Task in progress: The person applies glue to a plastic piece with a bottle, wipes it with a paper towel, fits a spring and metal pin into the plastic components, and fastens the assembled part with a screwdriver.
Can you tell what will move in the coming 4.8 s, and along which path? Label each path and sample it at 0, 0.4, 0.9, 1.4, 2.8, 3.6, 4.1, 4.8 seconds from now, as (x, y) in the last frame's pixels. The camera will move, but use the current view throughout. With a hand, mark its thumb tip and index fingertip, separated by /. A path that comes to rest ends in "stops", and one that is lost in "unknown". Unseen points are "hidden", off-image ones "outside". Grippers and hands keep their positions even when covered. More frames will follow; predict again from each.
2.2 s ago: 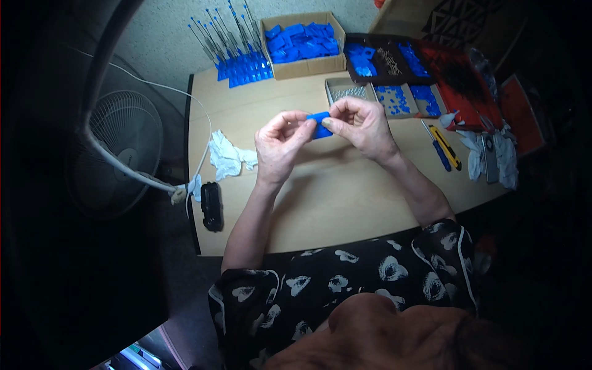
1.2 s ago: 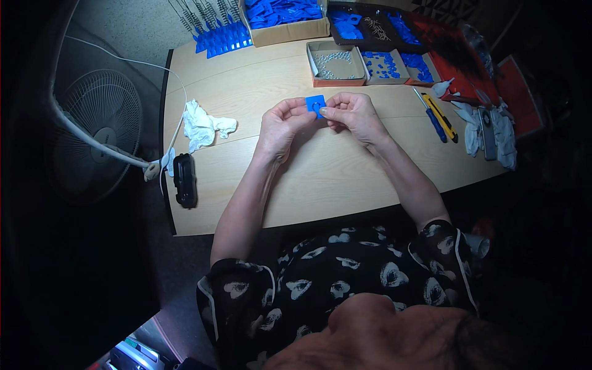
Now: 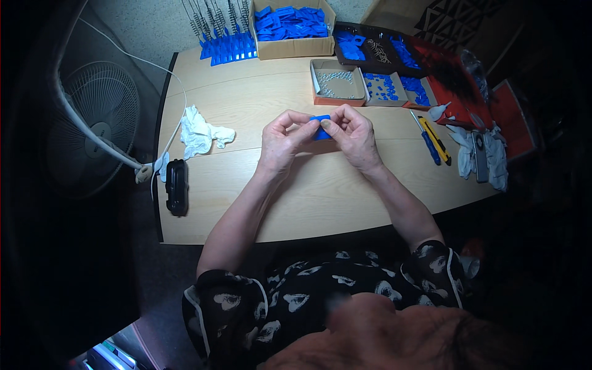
blue square plastic base: (321, 128) (329, 119) (324, 118) (317, 121) (322, 123) (326, 117) (323, 120) (325, 128)
left hand: (314, 123)/(312, 121) (316, 127)/(320, 114) (323, 131)/(321, 113) (320, 131)/(310, 109) (314, 124)/(313, 118) (316, 133)/(320, 126) (314, 129)/(314, 118) (317, 133)/(316, 126)
right hand: (324, 122)/(330, 124) (339, 112)/(331, 115) (336, 115)/(326, 121) (331, 118)/(324, 121) (333, 120)/(327, 122) (338, 116)/(327, 113) (334, 124)/(328, 109) (333, 131)/(334, 123)

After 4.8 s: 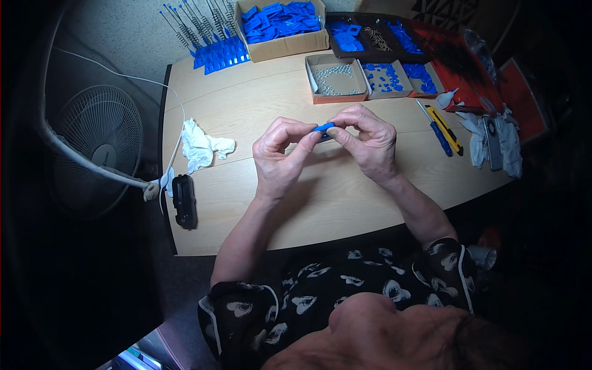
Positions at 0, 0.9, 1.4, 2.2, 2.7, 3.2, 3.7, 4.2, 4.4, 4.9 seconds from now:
blue square plastic base: (324, 129) (321, 128) (320, 130) (324, 129) (318, 131) (321, 135) (318, 133) (311, 127) (312, 132) (352, 128)
left hand: (316, 137)/(314, 129) (312, 130)/(316, 119) (315, 135)/(319, 121) (309, 129)/(314, 121) (308, 128)/(312, 128) (313, 133)/(316, 128) (308, 127)/(314, 115) (308, 124)/(315, 117) (304, 128)/(308, 118) (318, 138)/(317, 121)
right hand: (333, 132)/(332, 123) (333, 126)/(326, 124) (327, 134)/(324, 124) (333, 126)/(331, 125) (332, 125)/(329, 133) (327, 136)/(331, 135) (331, 125)/(322, 122) (330, 124)/(324, 118) (320, 131)/(317, 122) (347, 130)/(351, 122)

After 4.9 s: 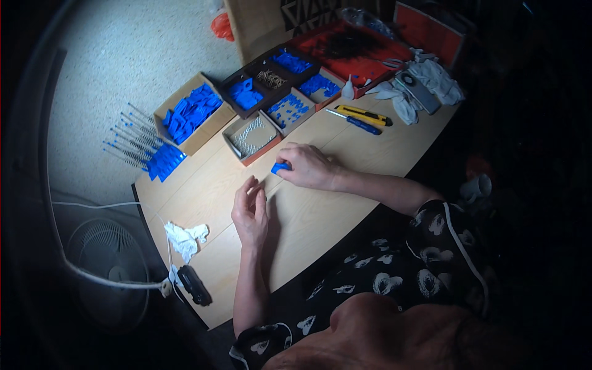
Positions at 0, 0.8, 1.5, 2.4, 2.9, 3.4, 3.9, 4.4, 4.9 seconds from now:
blue square plastic base: (280, 168) (297, 159) stops
black coiled spring rod: hidden hidden hidden hidden hidden hidden (341, 128) (344, 141) (344, 141)
small white glue bottle: (348, 90) (348, 90) (348, 90) (348, 90) (348, 90) (348, 90) (348, 90) (353, 83) (339, 74)
tiny blue plastic cap: hidden hidden hidden hidden hidden hidden hidden (277, 155) (266, 164)
left hand: (262, 190)/(255, 177) (239, 194)/(249, 208) (245, 196)/(252, 208) (251, 189)/(256, 201) (250, 190)/(254, 200) (285, 113)/(289, 108) (291, 110)/(292, 107) (272, 157)/(273, 153) (262, 168)/(266, 165)
right hand: (282, 171)/(282, 162) (341, 37)/(345, 37) (335, 57)/(333, 48) (339, 46)/(342, 42) (333, 26)/(330, 23) (344, 53)/(334, 44) (343, 147)/(341, 138) (355, 89)/(359, 76) (337, 86)/(331, 70)

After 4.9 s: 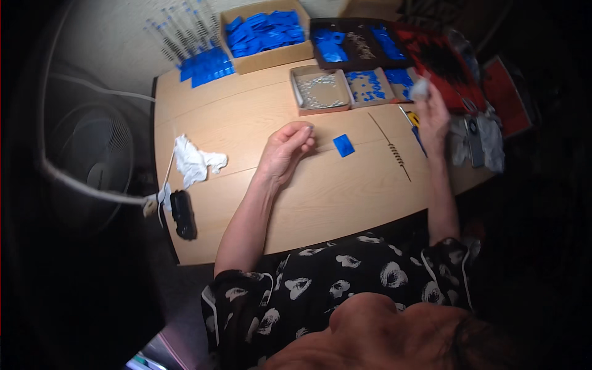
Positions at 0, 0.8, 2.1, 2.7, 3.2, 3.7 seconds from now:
small white glue bottle: (420, 89) (378, 99) (368, 109) (363, 111) stops
tiny blue plastic cap: (310, 129) (307, 130) (322, 135) (328, 136) (330, 136) hidden
left hand: (305, 131)/(308, 129) (304, 132)/(308, 128) (315, 136)/(320, 132) (322, 138)/(325, 132) (323, 138)/(325, 132) unknown
right hand: (413, 98)/(415, 81) (374, 97)/(366, 104) (370, 107)/(362, 117) (368, 111)/(360, 119) stops

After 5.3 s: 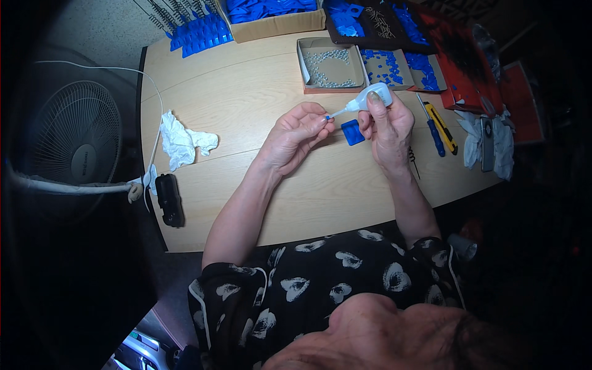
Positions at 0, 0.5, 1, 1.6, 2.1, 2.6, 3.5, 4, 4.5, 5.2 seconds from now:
black coiled spring rod: (412, 155) (412, 155) (412, 155) (412, 155) (412, 155) (412, 155) (412, 155) (412, 155) (412, 155) (417, 112)
small white glue bottle: (370, 97) (370, 98) (370, 97) (386, 96) (383, 97) (381, 97) (461, 92) (444, 94) stops
right hand: (374, 95)/(364, 102) (374, 95)/(363, 102) (373, 95)/(364, 102) (375, 95)/(365, 103) (371, 95)/(360, 103) (373, 95)/(361, 103) (447, 90)/(448, 82) (432, 94)/(445, 86) (405, 133)/(410, 126) (417, 121)/(401, 102)

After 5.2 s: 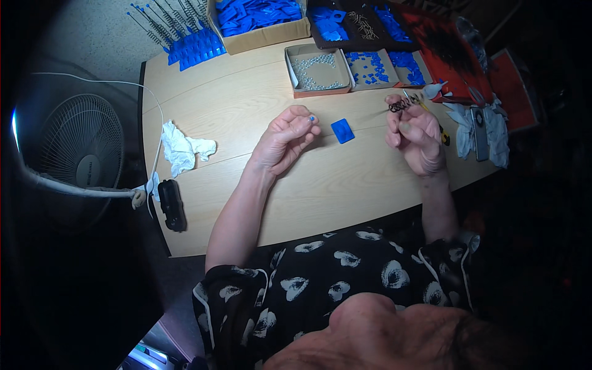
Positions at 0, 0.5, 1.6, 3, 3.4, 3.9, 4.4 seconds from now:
black coiled spring rod: (402, 105) (393, 91) (372, 93) (383, 92) (376, 94) (379, 81) (303, 86)
tiny blue plastic cap: (312, 118) (315, 121) hidden hidden hidden (343, 104) (285, 117)
right hand: (404, 115)/(387, 98) (372, 101)/(366, 90) (348, 108)/(349, 94) (358, 103)/(357, 91) (351, 106)/(352, 93) (360, 91)/(364, 86) (294, 98)/(299, 90)

